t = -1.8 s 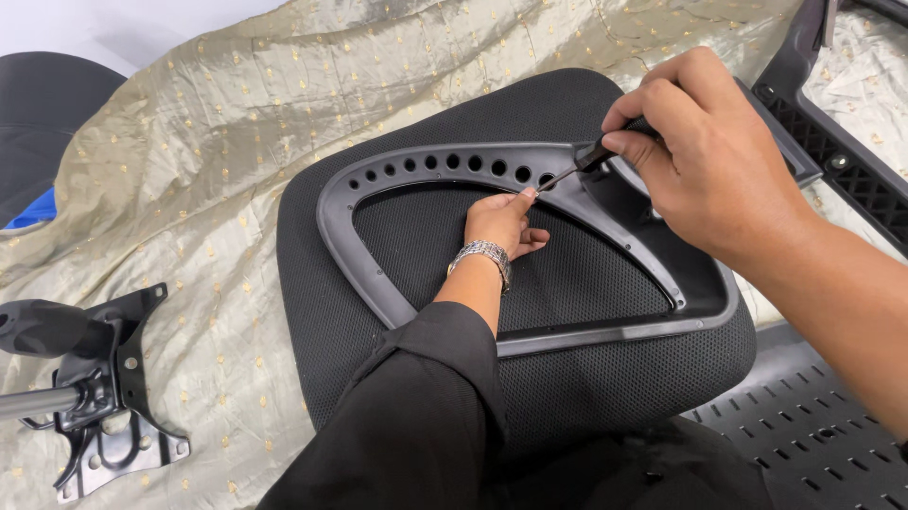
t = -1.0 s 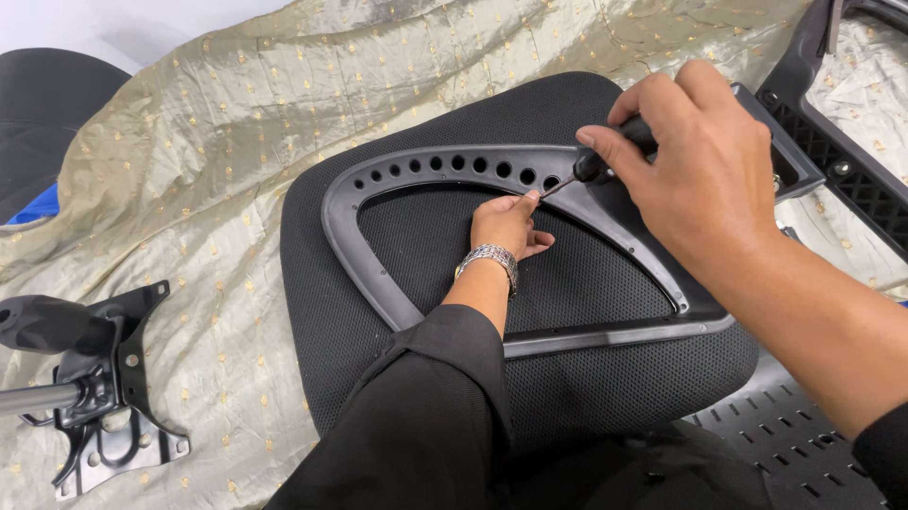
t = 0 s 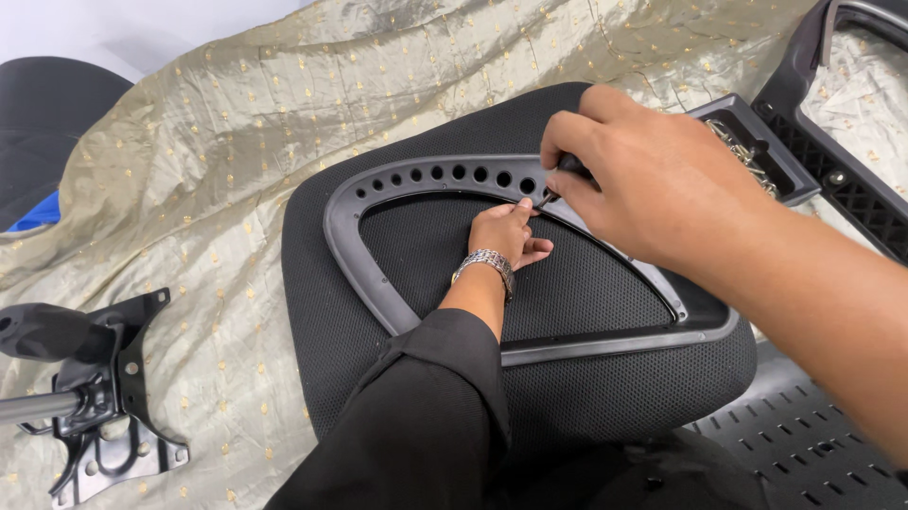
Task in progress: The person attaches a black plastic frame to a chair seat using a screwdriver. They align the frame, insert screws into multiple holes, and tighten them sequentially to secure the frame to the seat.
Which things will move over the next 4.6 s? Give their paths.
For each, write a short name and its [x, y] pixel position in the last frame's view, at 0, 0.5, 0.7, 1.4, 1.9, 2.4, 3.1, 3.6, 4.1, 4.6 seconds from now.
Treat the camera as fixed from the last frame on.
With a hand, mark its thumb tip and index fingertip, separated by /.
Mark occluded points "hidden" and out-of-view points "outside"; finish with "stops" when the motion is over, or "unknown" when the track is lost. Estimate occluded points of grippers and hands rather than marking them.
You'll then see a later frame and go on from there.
right hand: [560, 181]/[564, 155] [562, 150]/[583, 140] [566, 166]/[553, 138] [570, 151]/[560, 134] [577, 175]/[574, 152] [599, 167]/[610, 135] [575, 160]/[595, 140] [572, 165]/[589, 137] [582, 183]/[574, 148] [588, 169]/[593, 136]

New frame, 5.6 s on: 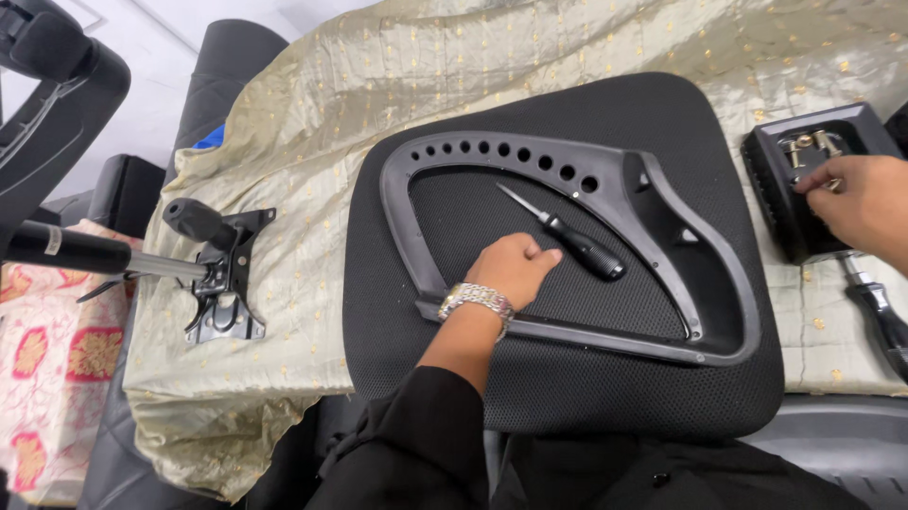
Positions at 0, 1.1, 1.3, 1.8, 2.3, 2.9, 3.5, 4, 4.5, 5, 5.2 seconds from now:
black-handled screwdriver: [570, 238] [570, 238] [570, 238] [570, 238] [570, 238] [570, 238] [530, 210] [511, 217] [453, 218] [446, 227] [446, 227]
black plastic armrest frame: [607, 198] [595, 195] [595, 196] [591, 210] [587, 203] [585, 207] [583, 165] [579, 168] [509, 155] stops
left hand: [557, 253]/[537, 269] [406, 257]/[395, 264] [414, 247]/[391, 257] [398, 205]/[408, 228] [404, 217]/[411, 231] [405, 221]/[410, 240] [416, 246]/[400, 220] stops
right hand: [810, 186]/[805, 182] [641, 182]/[646, 177] [497, 269]/[501, 271] [421, 253]/[424, 255] [414, 245]/[418, 249] [415, 249]/[420, 251] [514, 215]/[521, 200] [519, 237]/[530, 207] [466, 231]/[467, 199] [456, 240]/[462, 210] [455, 241]/[461, 210]

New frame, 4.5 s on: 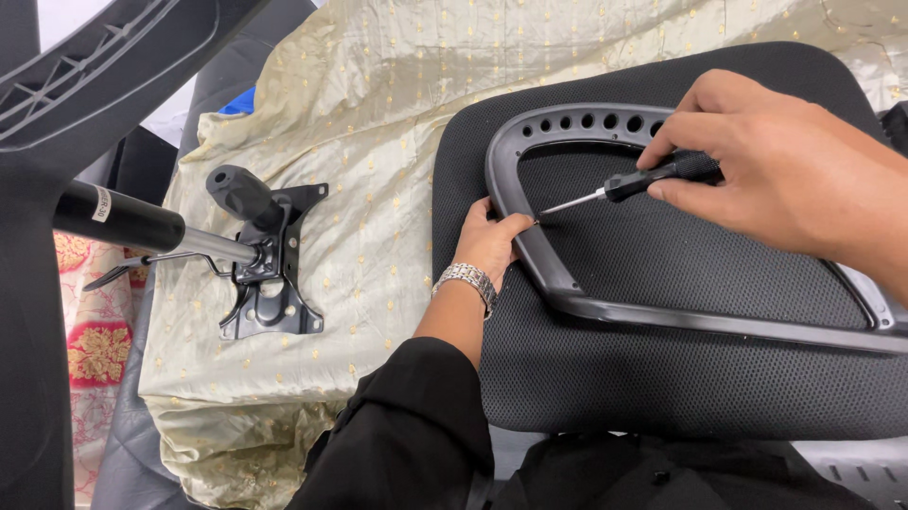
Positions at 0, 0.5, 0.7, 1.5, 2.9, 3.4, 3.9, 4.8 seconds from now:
black-handled screwdriver: [636, 183] [624, 192] [625, 193] [593, 190] [557, 204] [548, 213] [546, 213] [542, 207]
black plastic armrest frame: [653, 125] [648, 124] [649, 125] [624, 117] [552, 119] [541, 118] [540, 119] [519, 131]
left hand: [528, 217]/[503, 197] [530, 217]/[504, 197] [531, 217]/[504, 197] [531, 218]/[504, 198] [523, 200]/[507, 199] stops
right hand: [662, 195]/[660, 160] [649, 206]/[648, 173] [648, 207]/[649, 173] [616, 187]/[629, 161] [564, 179]/[586, 168] [564, 194]/[584, 167] [562, 197]/[558, 170] [551, 187]/[559, 159]

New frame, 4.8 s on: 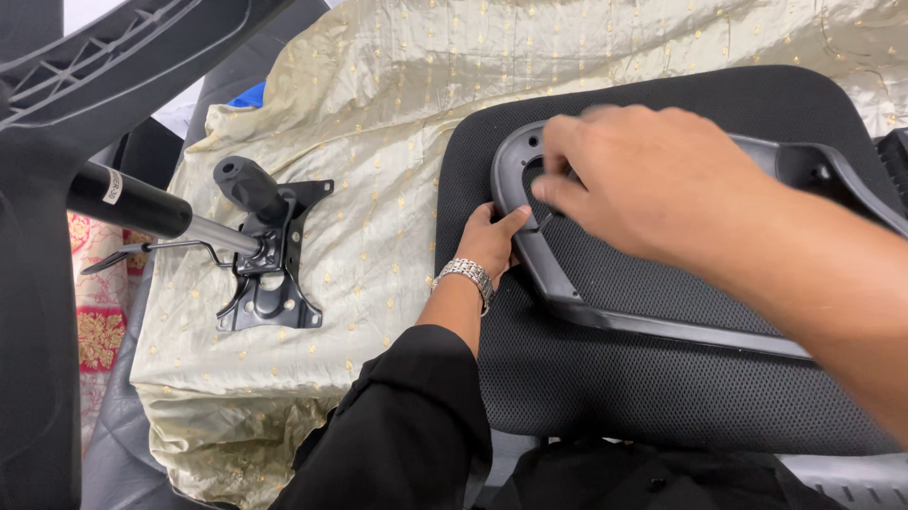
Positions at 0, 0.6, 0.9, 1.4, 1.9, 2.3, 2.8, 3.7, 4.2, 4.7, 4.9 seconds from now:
black-handled screwdriver: [553, 211] [564, 203] [559, 203] [566, 207] [570, 194] [564, 191] [576, 182] [648, 234] stops
black plastic armrest frame: [528, 142] [540, 137] [535, 136] [545, 137] [518, 153] [520, 148] [529, 141] [715, 203] stops
left hand: [526, 207]/[514, 205] [529, 207]/[517, 207] [529, 205]/[519, 204] [528, 207]/[515, 205] [528, 208]/[519, 209] [527, 206]/[513, 205] [524, 203]/[514, 202] [594, 217]/[585, 209] [705, 320]/[665, 339] [710, 280]/[689, 293] [709, 273]/[688, 281]
right hand: [562, 193]/[572, 167] [567, 196]/[574, 172] [559, 200]/[547, 174] [574, 196]/[589, 168] [580, 206]/[563, 164] [570, 201]/[561, 161] [576, 195]/[582, 159] outside/[905, 205] [895, 209]/[888, 205] [867, 198]/[865, 192] [867, 197]/[863, 194]

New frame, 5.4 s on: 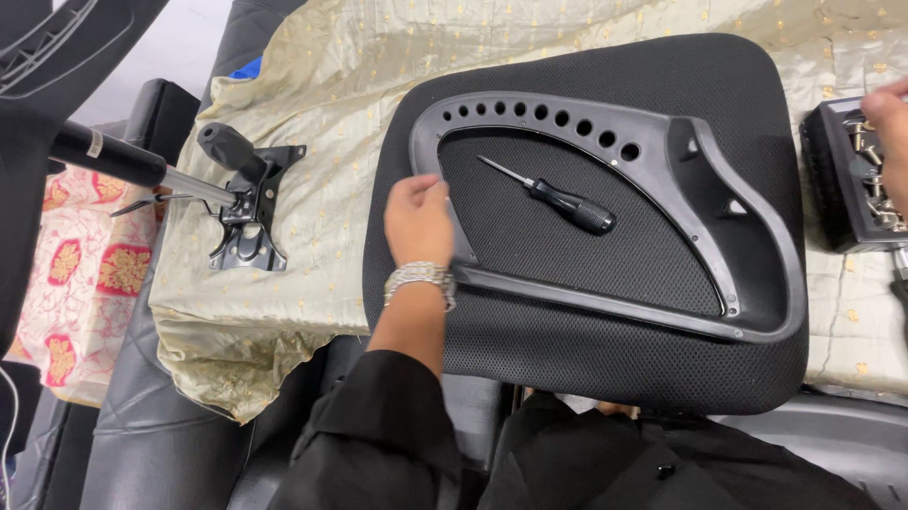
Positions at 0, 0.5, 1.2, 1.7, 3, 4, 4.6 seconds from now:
black-handled screwdriver: [553, 198] [553, 198] [553, 198] [553, 198] [545, 185] [491, 223] [483, 231]
black plastic armrest frame: [648, 164] [657, 140] [687, 165] [692, 166] [690, 149] [613, 104] [637, 113]
left hand: [444, 183]/[441, 179] [467, 239]/[429, 251] [466, 235]/[465, 236] [467, 238]/[469, 239] [470, 257]/[460, 229] stops
right hand: [868, 106]/[863, 115] [529, 212]/[532, 213] [479, 254]/[482, 260] [477, 257]/[485, 260] [541, 211]/[550, 180] [488, 217]/[506, 190] [475, 222]/[497, 195]

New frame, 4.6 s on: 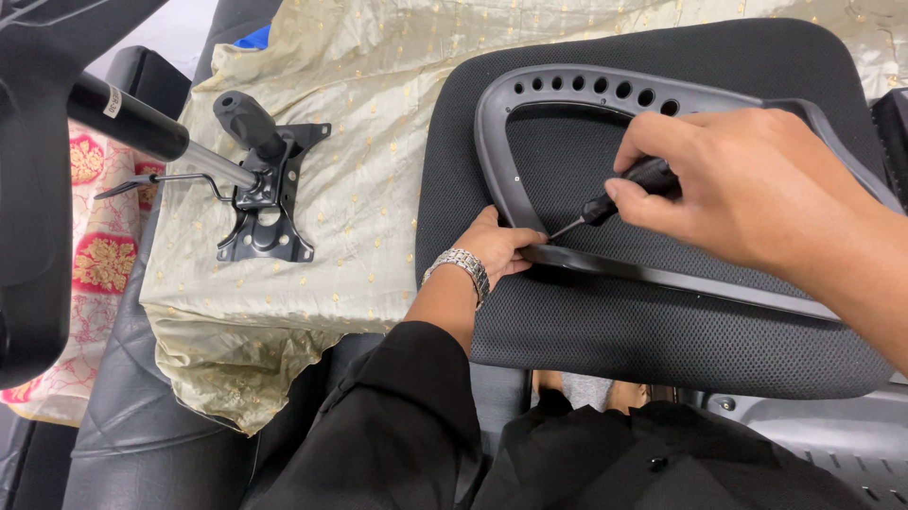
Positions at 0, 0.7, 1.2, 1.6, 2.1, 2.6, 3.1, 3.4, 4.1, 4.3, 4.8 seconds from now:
black-handled screwdriver: [603, 207] [584, 210] [579, 205] [577, 202] [569, 214] [575, 197] [568, 210] [564, 201] [573, 202] stops
black plastic armrest frame: [692, 102] [671, 94] [723, 122] [730, 128] [721, 110] [721, 114] [727, 127] [725, 120] [723, 109] [724, 115] [702, 100]
right hand: [619, 193]/[640, 164] [602, 205]/[622, 164] [582, 216]/[578, 178] [588, 210]/[571, 165] [575, 205]/[581, 174] [575, 214]/[566, 177] [595, 221]/[563, 180] [560, 214]/[555, 172] [579, 211]/[573, 169] [602, 225]/[572, 193] [592, 217]/[565, 186]

